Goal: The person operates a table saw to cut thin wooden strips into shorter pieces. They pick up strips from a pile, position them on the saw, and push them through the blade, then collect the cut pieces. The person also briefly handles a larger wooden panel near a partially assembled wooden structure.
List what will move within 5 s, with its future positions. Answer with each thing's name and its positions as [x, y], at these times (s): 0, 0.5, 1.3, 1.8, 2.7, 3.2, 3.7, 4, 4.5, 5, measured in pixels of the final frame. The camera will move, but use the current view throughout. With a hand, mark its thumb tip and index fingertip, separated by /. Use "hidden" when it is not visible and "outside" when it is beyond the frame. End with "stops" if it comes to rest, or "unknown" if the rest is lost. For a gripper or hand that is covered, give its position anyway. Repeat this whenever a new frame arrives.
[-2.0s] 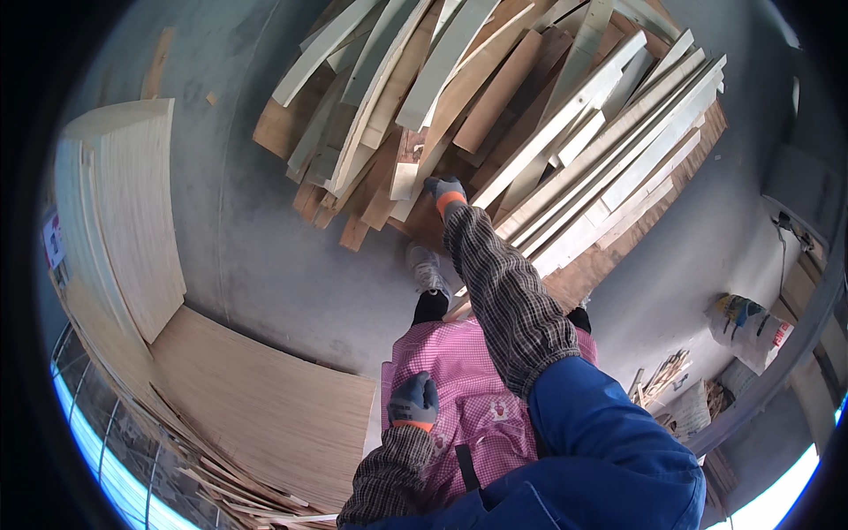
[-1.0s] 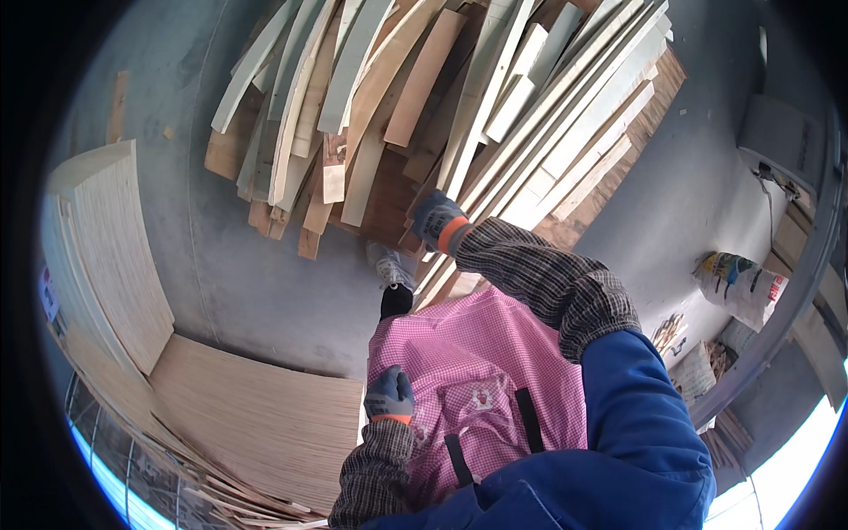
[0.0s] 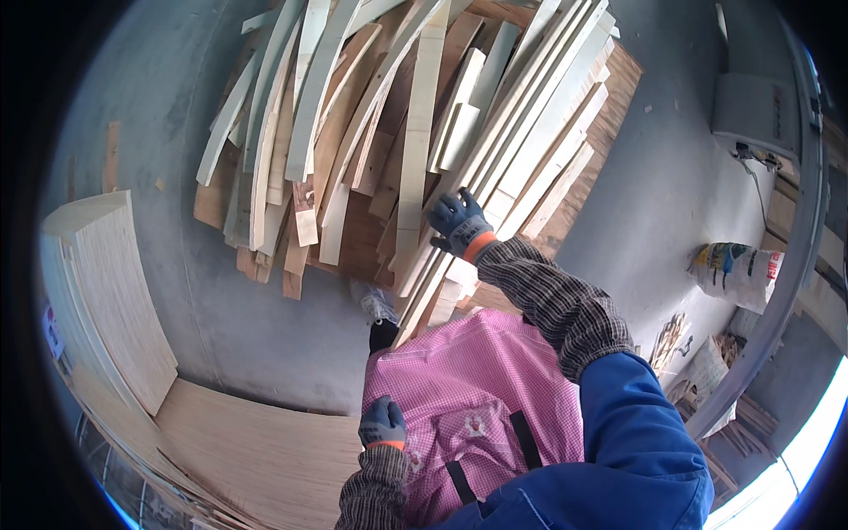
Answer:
whitish wooden slat: hidden hidden [493, 105] [484, 146] [481, 140] stops
medium pale wooden slat: [563, 152] [563, 152] [563, 152] [563, 152] [556, 154] [571, 162] [588, 201] [580, 194] stops
right hand: [435, 237]/[432, 213] [435, 226]/[441, 212] [436, 215]/[431, 214] [450, 223]/[450, 222] [497, 217]/[500, 221] [520, 232]/[528, 228] [550, 238]/[541, 240] [537, 236]/[534, 243] [503, 228]/[507, 228] [481, 215]/[484, 221]

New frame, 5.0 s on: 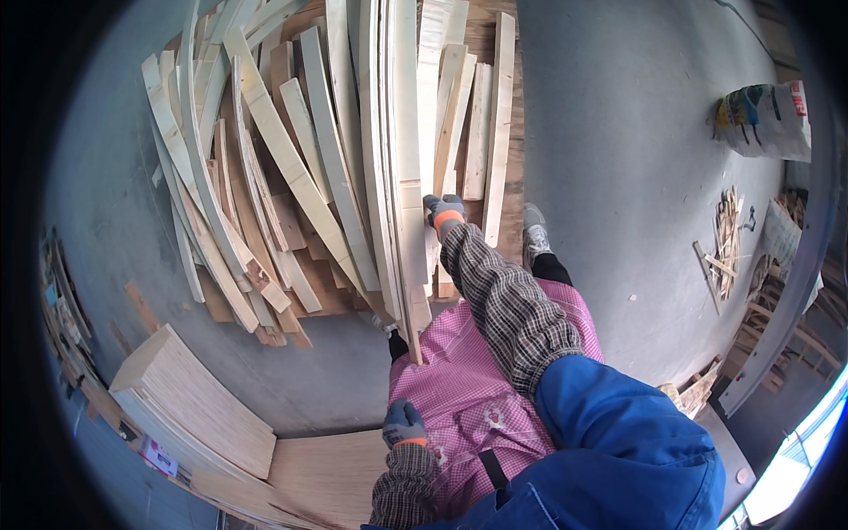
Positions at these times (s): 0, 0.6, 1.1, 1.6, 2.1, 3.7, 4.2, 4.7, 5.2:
left hand: [407, 405]/[402, 404] [406, 405]/[401, 404] [419, 385]/[401, 374] [560, 305]/[544, 297] [594, 185]/[575, 181] unknown
right hand: [424, 199]/[436, 200] [440, 202]/[448, 200] [605, 241]/[612, 227] [811, 266]/[815, 267] [826, 213]/[828, 220] unknown

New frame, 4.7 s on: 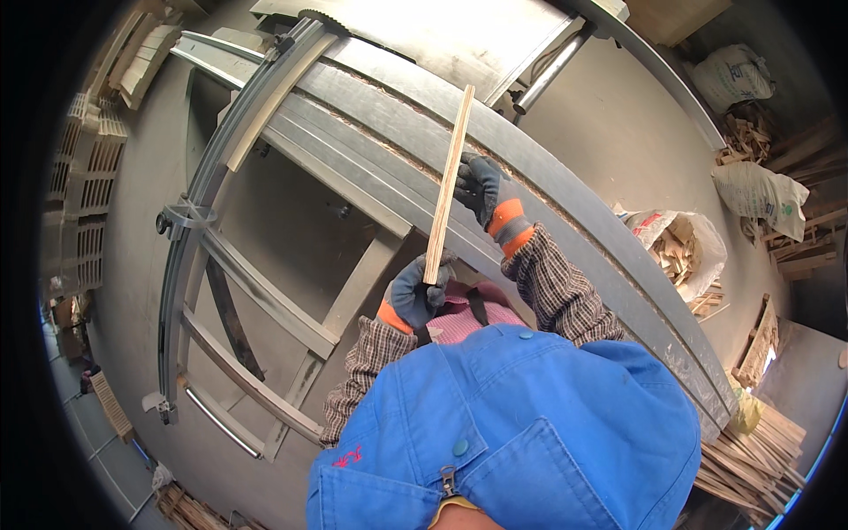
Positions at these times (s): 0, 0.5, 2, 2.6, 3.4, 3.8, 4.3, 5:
short plywood strip: [449, 184] [449, 149] [439, 123] [457, 120] [442, 114] [428, 102] [414, 117] [412, 138]
longer flat plywood strip: [274, 93] [274, 93] [335, 114] [407, 147] [407, 133] [402, 129] [397, 138] [392, 150]
left hand: [428, 261]/[448, 257] [424, 229]/[443, 226] [264, 194]/[263, 191] [329, 208]/[329, 208] [314, 217]/[310, 219] [385, 283]/[384, 284] [387, 284]/[388, 286] [400, 270]/[402, 270]
right hand: [470, 157]/[461, 156] [448, 128]/[445, 138] [467, 123]/[464, 129] [467, 128]/[467, 127] [460, 125]/[451, 116] [457, 114]/[440, 108] [445, 124]/[433, 116] [454, 132]/[453, 129]

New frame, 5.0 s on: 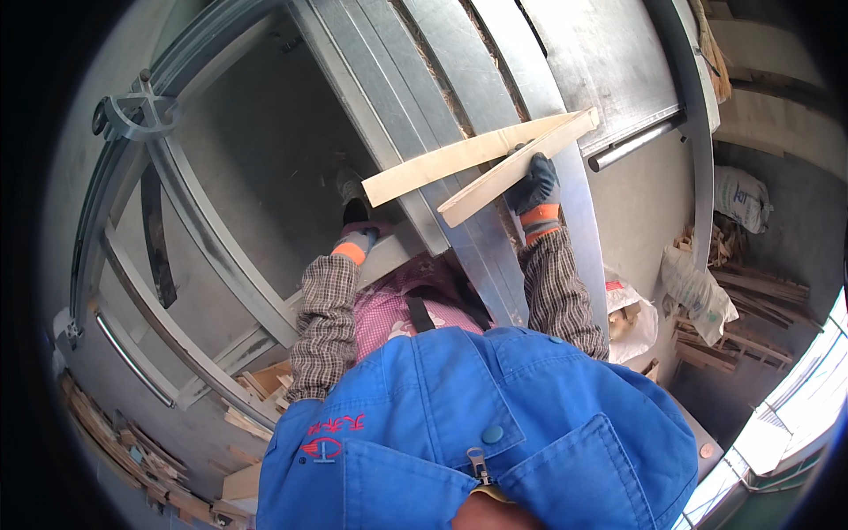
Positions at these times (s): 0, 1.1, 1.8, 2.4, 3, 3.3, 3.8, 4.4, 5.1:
short plywood strip: [519, 164] [537, 193] outside outside stops
metal sliding saw table with crosscut fence: [431, 73] [431, 73] [431, 73] [397, 59] [397, 63] [399, 62] [401, 63] [403, 61] [412, 63]
left hand: [375, 239]/[375, 236] [416, 182]/[417, 178] [378, 19]/outside outside outside outside outside outside outside
right hand: [537, 157]/[533, 148] [557, 181]/[546, 171] outside outside outside outside outside outside outside

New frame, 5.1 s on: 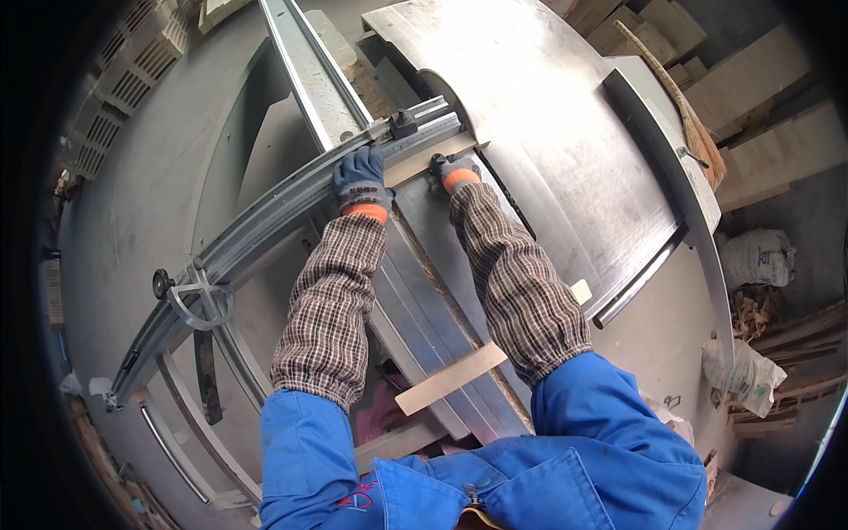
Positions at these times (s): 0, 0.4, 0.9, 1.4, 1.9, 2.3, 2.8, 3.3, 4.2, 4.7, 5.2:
short plywood strip: [424, 160] [449, 160] [435, 163] [432, 167] [421, 171] [430, 163] [461, 150] [477, 144] [476, 142] stops
metal sliding saw table with crosscut fence: [427, 258] [445, 258] [459, 271] [454, 271] [447, 268] [450, 266] [465, 259] [469, 261] [471, 260] [470, 254] [472, 249]
tiny wooden offcut: [482, 138] [482, 138] [482, 138] [482, 138] [482, 138] [482, 138] [482, 138] [482, 138] [482, 138] [545, 91] [556, 95]
left hand: [390, 193]/[375, 144] [412, 189]/[402, 141] [394, 192]/[396, 146] [391, 195]/[394, 151] [366, 207]/[378, 177] [368, 204]/[377, 185] [412, 180]/[412, 167] [432, 166]/[432, 159] [452, 167]/[439, 126] [442, 164]/[436, 126] [449, 166]/[438, 123]
right hand: [434, 157]/[443, 166] [460, 163]/[462, 173] [451, 475]/[446, 474] [434, 432]/[436, 437] [430, 428]/[434, 433] [429, 426]/[434, 431] [444, 478]/[443, 476] [548, 179]/[552, 146] [513, 132]/[505, 111] [544, 117]/[547, 103] [517, 140]/[513, 116]

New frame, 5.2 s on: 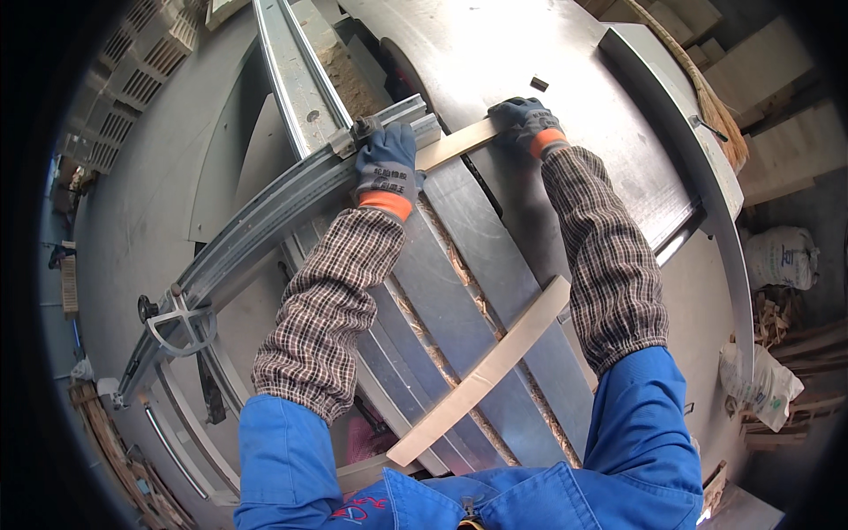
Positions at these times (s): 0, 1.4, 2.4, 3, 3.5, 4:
short plywood strip: [457, 142] [460, 140] [436, 151] [413, 161] [413, 197] [463, 208]
metal sliding saw table with crosscut fence: [444, 272] [444, 274] [447, 277] [425, 301] [427, 317] [427, 317]
short cut plywood piece: hidden hidden [511, 129] [428, 204] [426, 223] [443, 190]
left hand: [420, 176]/[404, 128] [428, 165]/[407, 131] [429, 161]/[409, 127] [383, 192]/[378, 172] [417, 246]/[405, 240] [424, 211]/[430, 189]
right hand: [501, 140]/[495, 112] [506, 134]/[495, 110] [533, 144]/[534, 123] [453, 211]/[442, 173] [441, 185]/[436, 159] [446, 245]/[446, 230]

